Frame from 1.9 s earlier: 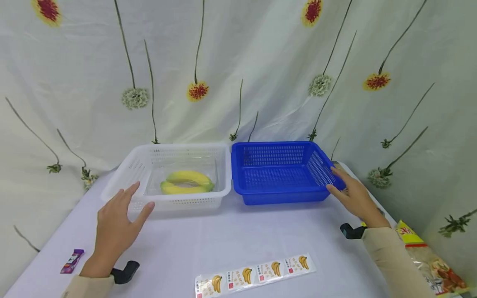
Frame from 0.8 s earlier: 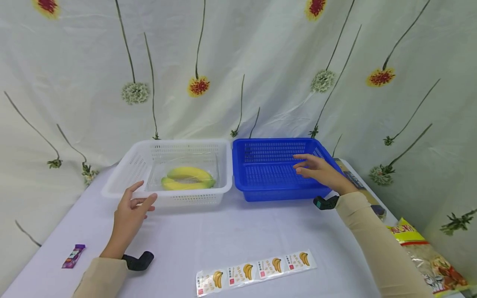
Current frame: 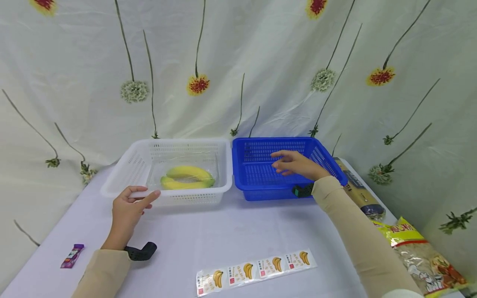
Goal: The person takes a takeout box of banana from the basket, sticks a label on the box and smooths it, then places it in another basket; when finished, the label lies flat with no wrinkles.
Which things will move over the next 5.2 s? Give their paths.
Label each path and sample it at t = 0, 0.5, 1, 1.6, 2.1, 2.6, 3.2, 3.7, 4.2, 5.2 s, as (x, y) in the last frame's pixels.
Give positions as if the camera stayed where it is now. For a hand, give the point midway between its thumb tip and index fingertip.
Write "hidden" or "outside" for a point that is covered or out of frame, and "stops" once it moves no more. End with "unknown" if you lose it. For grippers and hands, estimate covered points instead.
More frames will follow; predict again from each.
clear plastic takeout box of bananas: (186, 171) (186, 171) (186, 171) (186, 171) (186, 171) (186, 171) (182, 172) (177, 172) (181, 166) (195, 153)
right hand: (263, 161) (247, 159) (234, 158) (215, 155) (201, 151) (194, 161) (189, 167) (187, 165) (192, 156) (211, 141)

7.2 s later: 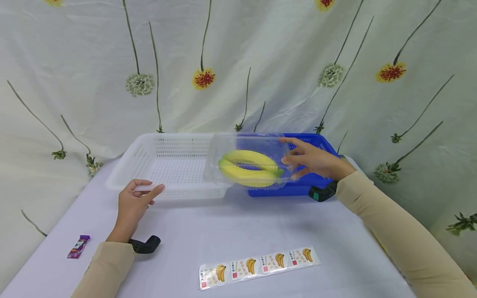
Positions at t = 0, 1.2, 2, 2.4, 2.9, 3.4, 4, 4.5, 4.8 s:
clear plastic takeout box of bananas: (248, 162) (255, 196) (253, 221) (252, 225) (252, 222) stops
left hand: (149, 185) (149, 185) (150, 185) (150, 185) (150, 184) (149, 184) (136, 189) (177, 233) (185, 255)
right hand: (270, 149) (282, 181) (277, 206) (276, 211) (275, 209) (274, 208) (277, 203) (260, 222) (250, 238)

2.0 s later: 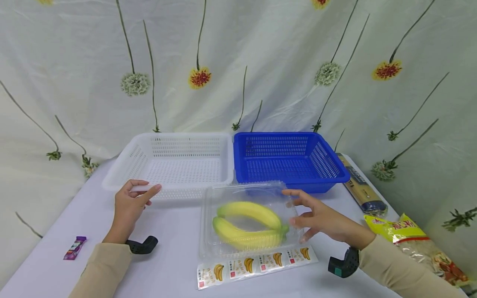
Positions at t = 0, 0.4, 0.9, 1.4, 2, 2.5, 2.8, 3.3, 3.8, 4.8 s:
banana label sticker: (212, 274) (212, 274) (212, 274) (212, 274) (212, 274) (212, 274) (212, 274) (212, 274) (212, 274) (217, 282)
left hand: (146, 185) (146, 185) (146, 185) (146, 184) (133, 190) (174, 233) (182, 255) (186, 274) (190, 277) (193, 284)
right hand: (274, 205) (273, 210) (273, 208) (271, 207) (274, 202) (257, 221) (247, 237) (231, 272) (216, 283) (202, 285)

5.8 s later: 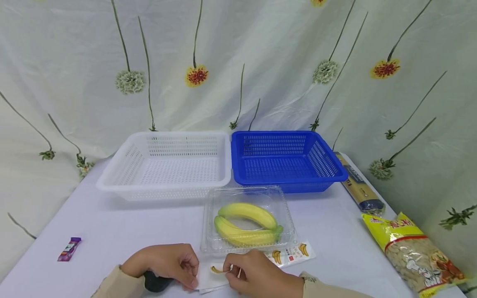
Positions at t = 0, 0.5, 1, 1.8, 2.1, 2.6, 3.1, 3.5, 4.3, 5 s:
banana label sticker: (219, 272) (225, 286) (228, 283) (231, 273) (231, 269) (243, 243) (244, 221) (249, 207) (251, 211) (251, 212)
left hand: (183, 285) (181, 278) (184, 230) (206, 205) stops
right hand: (217, 276) (222, 277) (221, 274) (222, 270) (223, 268) (234, 241) (239, 219) (243, 205) stops

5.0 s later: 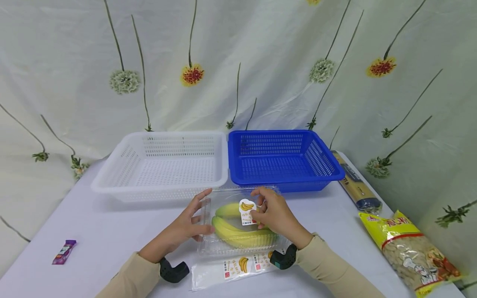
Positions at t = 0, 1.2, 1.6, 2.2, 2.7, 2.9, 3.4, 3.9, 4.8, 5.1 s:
clear plastic takeout box of bananas: (244, 221) (244, 221) (244, 221) (244, 221) (246, 220) (245, 220) (247, 222) (252, 224) (266, 179) (272, 165)
banana label sticker: (248, 212) (248, 211) (248, 211) (248, 211) (248, 211) (248, 211) (249, 212) (256, 213) (266, 170) (273, 154)
left hand: (204, 208) (203, 207) (203, 207) (204, 207) (204, 207) (204, 208) (203, 209) (207, 209) (214, 166) (221, 150)
right hand: (241, 207) (244, 202) (291, 161) (325, 150) (328, 160) (325, 164) stops

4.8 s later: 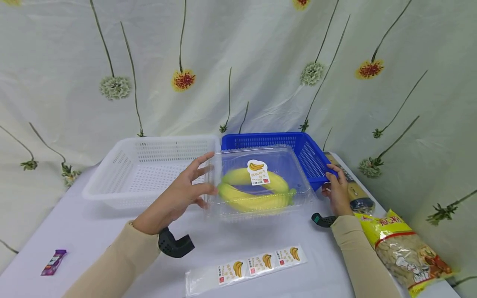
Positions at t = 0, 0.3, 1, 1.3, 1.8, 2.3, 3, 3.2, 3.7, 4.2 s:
clear plastic takeout box of bananas: (258, 182) (264, 167) (274, 152) (276, 155) (275, 159) (273, 162) stops
banana label sticker: (258, 172) (265, 156) (273, 139) (275, 144) (277, 150) (277, 155) stops
left hand: (206, 169) (213, 154) (227, 141) (232, 144) (236, 148) (239, 150) (242, 151) (243, 153) (243, 155) (247, 160)

